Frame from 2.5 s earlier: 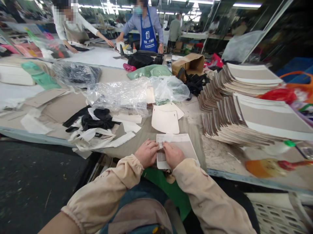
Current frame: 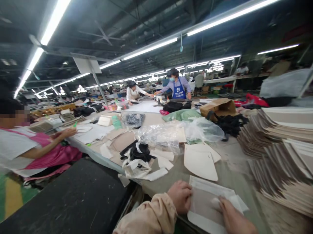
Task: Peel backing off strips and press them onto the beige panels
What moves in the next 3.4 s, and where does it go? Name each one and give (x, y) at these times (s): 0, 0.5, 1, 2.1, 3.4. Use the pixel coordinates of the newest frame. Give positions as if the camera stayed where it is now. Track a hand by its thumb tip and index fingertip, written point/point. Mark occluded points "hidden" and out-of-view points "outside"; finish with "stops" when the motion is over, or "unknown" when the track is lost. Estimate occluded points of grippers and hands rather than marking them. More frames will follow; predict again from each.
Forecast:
beige panel with white border: (210, 205) (218, 212) (221, 215) outside outside
white strip: (231, 203) (269, 205) (285, 214) (296, 232) (271, 228)
left hand: (189, 200)/(194, 199) (187, 188)/(186, 181) (194, 183)/(187, 178) (222, 199)/(211, 190) (257, 164)/(249, 164)
right hand: (221, 206)/(218, 203) (295, 211)/(294, 214) outside/(311, 225) outside (293, 226)/(283, 225)

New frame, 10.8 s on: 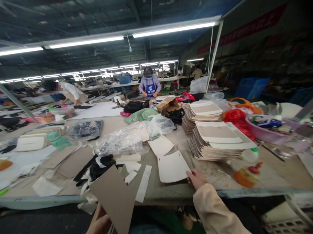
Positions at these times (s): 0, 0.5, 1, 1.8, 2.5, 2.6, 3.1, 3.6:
white rounded panel: (173, 167) (178, 180) stops
plain beige sheet: (114, 198) (155, 180) (167, 177) (180, 178) (175, 178) stops
left hand: (113, 211)/(112, 187) (155, 196)/(154, 172) (165, 197)/(163, 177) (157, 184)/(159, 186) (159, 181)/(159, 187) (159, 181)/(159, 186) (159, 179)/(158, 183) (159, 178)/(157, 182)
right hand: (186, 171)/(185, 174) (182, 189)/(175, 191) (189, 188)/(188, 191) (197, 177)/(196, 180) (189, 177)/(188, 178) stops

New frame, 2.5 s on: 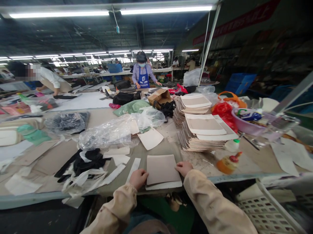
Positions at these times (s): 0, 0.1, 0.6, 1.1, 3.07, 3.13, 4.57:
right hand: (176, 167)/(175, 168) (176, 167)/(175, 168) (175, 166)/(176, 168) (175, 166)/(176, 168) (155, 169)/(155, 160) (160, 168)/(162, 158) (234, 173)/(253, 171)

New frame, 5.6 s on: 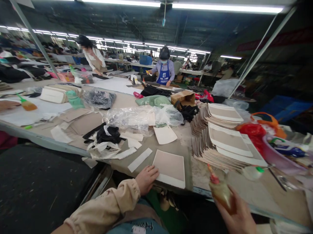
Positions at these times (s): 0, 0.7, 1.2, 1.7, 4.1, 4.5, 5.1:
white strip: (140, 160) (140, 160) (140, 160) (140, 160) (140, 164) (147, 174) (152, 180)
amber glue bottle with red nozzle: hidden (170, 161) (170, 160) (191, 170) (236, 189) stops
left hand: (153, 185)/(161, 174) (154, 190)/(161, 173) (155, 190)/(161, 174) (155, 191)/(161, 174) (137, 164)/(136, 167) (138, 170)/(138, 174) (140, 171)/(139, 175)

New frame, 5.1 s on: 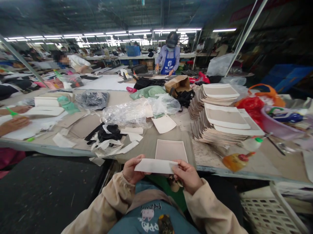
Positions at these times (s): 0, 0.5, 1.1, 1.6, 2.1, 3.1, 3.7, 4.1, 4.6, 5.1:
white strip: (156, 166) (161, 166) (162, 168) (165, 172) (166, 180) (170, 150) (171, 143) stops
left hand: (142, 160)/(142, 163) (144, 160)/(143, 163) (158, 166)/(157, 168) (157, 169)/(160, 168) (162, 184)/(159, 184) (158, 148)/(155, 146) (160, 141)/(160, 139) (161, 141)/(159, 137) (160, 146)/(162, 145) (159, 146)/(162, 145)
right hand: (172, 168)/(170, 164) (180, 166)/(179, 167) (168, 172)/(168, 162) (170, 173)/(165, 171) (172, 172)/(173, 175) (182, 150)/(182, 155) (180, 144)/(182, 148) stops

